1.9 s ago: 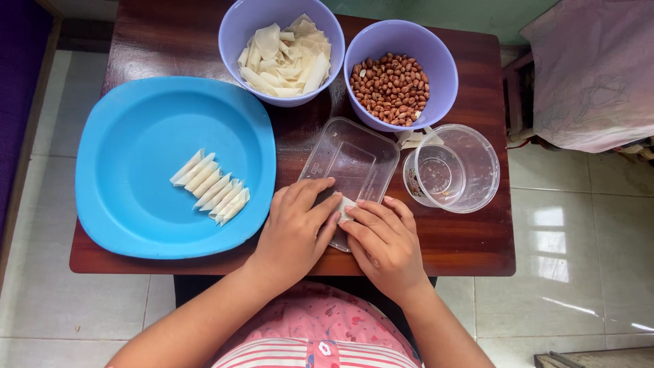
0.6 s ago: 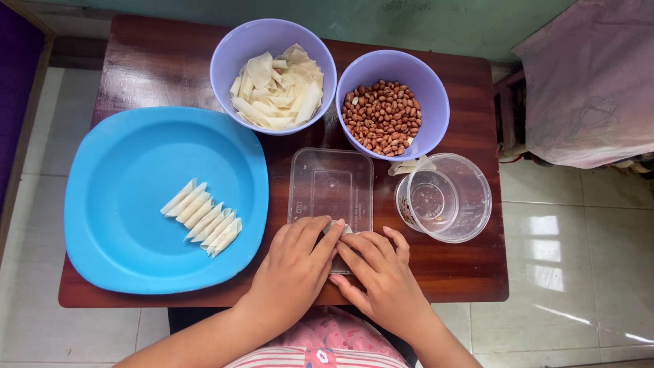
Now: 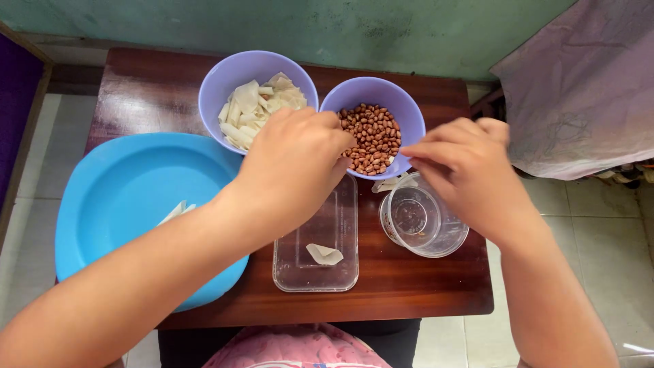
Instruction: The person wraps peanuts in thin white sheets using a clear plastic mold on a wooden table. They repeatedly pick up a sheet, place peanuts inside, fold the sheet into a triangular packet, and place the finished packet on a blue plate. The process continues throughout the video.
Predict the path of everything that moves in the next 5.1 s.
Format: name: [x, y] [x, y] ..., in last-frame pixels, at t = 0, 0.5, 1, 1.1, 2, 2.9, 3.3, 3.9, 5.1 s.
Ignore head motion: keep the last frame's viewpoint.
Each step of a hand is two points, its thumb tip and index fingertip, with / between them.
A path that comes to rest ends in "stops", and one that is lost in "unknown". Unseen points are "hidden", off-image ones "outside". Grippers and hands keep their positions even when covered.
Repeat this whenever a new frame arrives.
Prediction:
pinch of peanuts: hidden hidden hidden [390, 156] [325, 262] hidden hidden hidden hidden
left hand: [342, 158]/[331, 165] [377, 149]/[360, 148] [370, 138]/[368, 146] [381, 158]/[369, 162] [317, 256]/[312, 261] [322, 257]/[321, 236] [321, 265]/[321, 235] [322, 265]/[321, 236] [316, 257]/[313, 258]
right hand: [411, 164]/[401, 155] [392, 161]/[388, 157] [385, 146]/[382, 144] [393, 165]/[397, 157] [327, 269]/[330, 266] [330, 266]/[323, 249] [332, 268]/[324, 251] [333, 271]/[323, 260] [327, 266]/[319, 252]

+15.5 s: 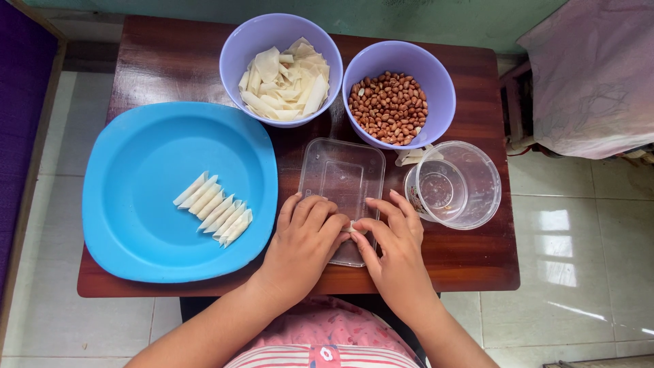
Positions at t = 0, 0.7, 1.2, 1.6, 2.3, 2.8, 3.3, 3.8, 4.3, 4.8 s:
thin white wrapper sheet: [350, 228] [354, 229] [355, 230] [351, 231] [352, 249] [303, 288] [195, 257] [170, 191] [186, 187] [186, 186]
left hand: [346, 230]/[341, 224] [338, 227]/[341, 222] [343, 226]/[341, 223] [347, 233]/[345, 224] [354, 253]/[356, 248] [304, 297]/[305, 284] [184, 268]/[194, 255] [159, 195]/[167, 187] [175, 194]/[177, 190] [176, 193]/[178, 188]
right hand: [356, 236]/[356, 230] [354, 238]/[357, 218] [355, 236]/[354, 226] [353, 238]/[353, 230] [358, 255]/[355, 240] [308, 290]/[304, 282] [187, 260]/[190, 257] [170, 187]/[167, 185] [181, 183]/[176, 183] [179, 180]/[179, 178]

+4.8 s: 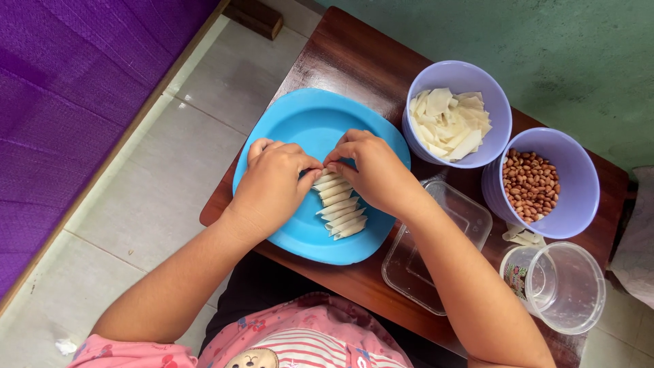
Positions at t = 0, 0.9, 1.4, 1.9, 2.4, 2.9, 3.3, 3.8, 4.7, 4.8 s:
thin white wrapper sheet: hidden hidden hidden hidden hidden [466, 118] [466, 118] [481, 137] [470, 290] [471, 293]
left hand: [315, 173]/[318, 169] [317, 174]/[318, 170] [315, 171]/[320, 159] [440, 122]/[442, 125] [430, 132]/[436, 131] [449, 115]/[449, 116] [452, 117]/[454, 113] [478, 137]/[478, 124] [469, 297]/[474, 277] [467, 298]/[474, 278]
right hand: [331, 165]/[329, 162] [332, 167]/[329, 163] [341, 169]/[338, 159] [474, 143]/[474, 121] [479, 143]/[466, 150] [482, 119]/[473, 120] [480, 116]/[472, 108] [495, 142]/[489, 114] [472, 299]/[463, 283] [476, 299]/[460, 283]

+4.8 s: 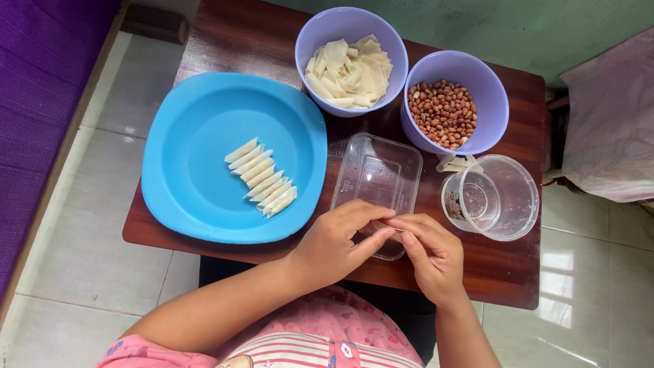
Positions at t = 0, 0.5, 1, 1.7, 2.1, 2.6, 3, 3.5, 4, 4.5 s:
thin white wrapper sheet: [394, 228] [396, 225] [395, 231] [385, 214] [381, 212] [387, 213] [384, 212] [396, 206] stops
left hand: [391, 234]/[393, 213] [385, 229]/[385, 222] [382, 230]/[393, 224] [378, 227]/[379, 220] [376, 228]/[376, 219] [379, 225]/[379, 215] [379, 227]/[382, 215] [423, 233]/[420, 224] [418, 99]/[413, 116] [433, 117]/[432, 114]
right hand: [405, 234]/[390, 223] [395, 227]/[401, 206] [404, 223]/[397, 224] [389, 222]/[389, 202] [386, 223]/[385, 199] [384, 236]/[391, 211] [389, 232]/[390, 209] [450, 236]/[451, 214] [474, 134]/[458, 135] [460, 141]/[464, 134]

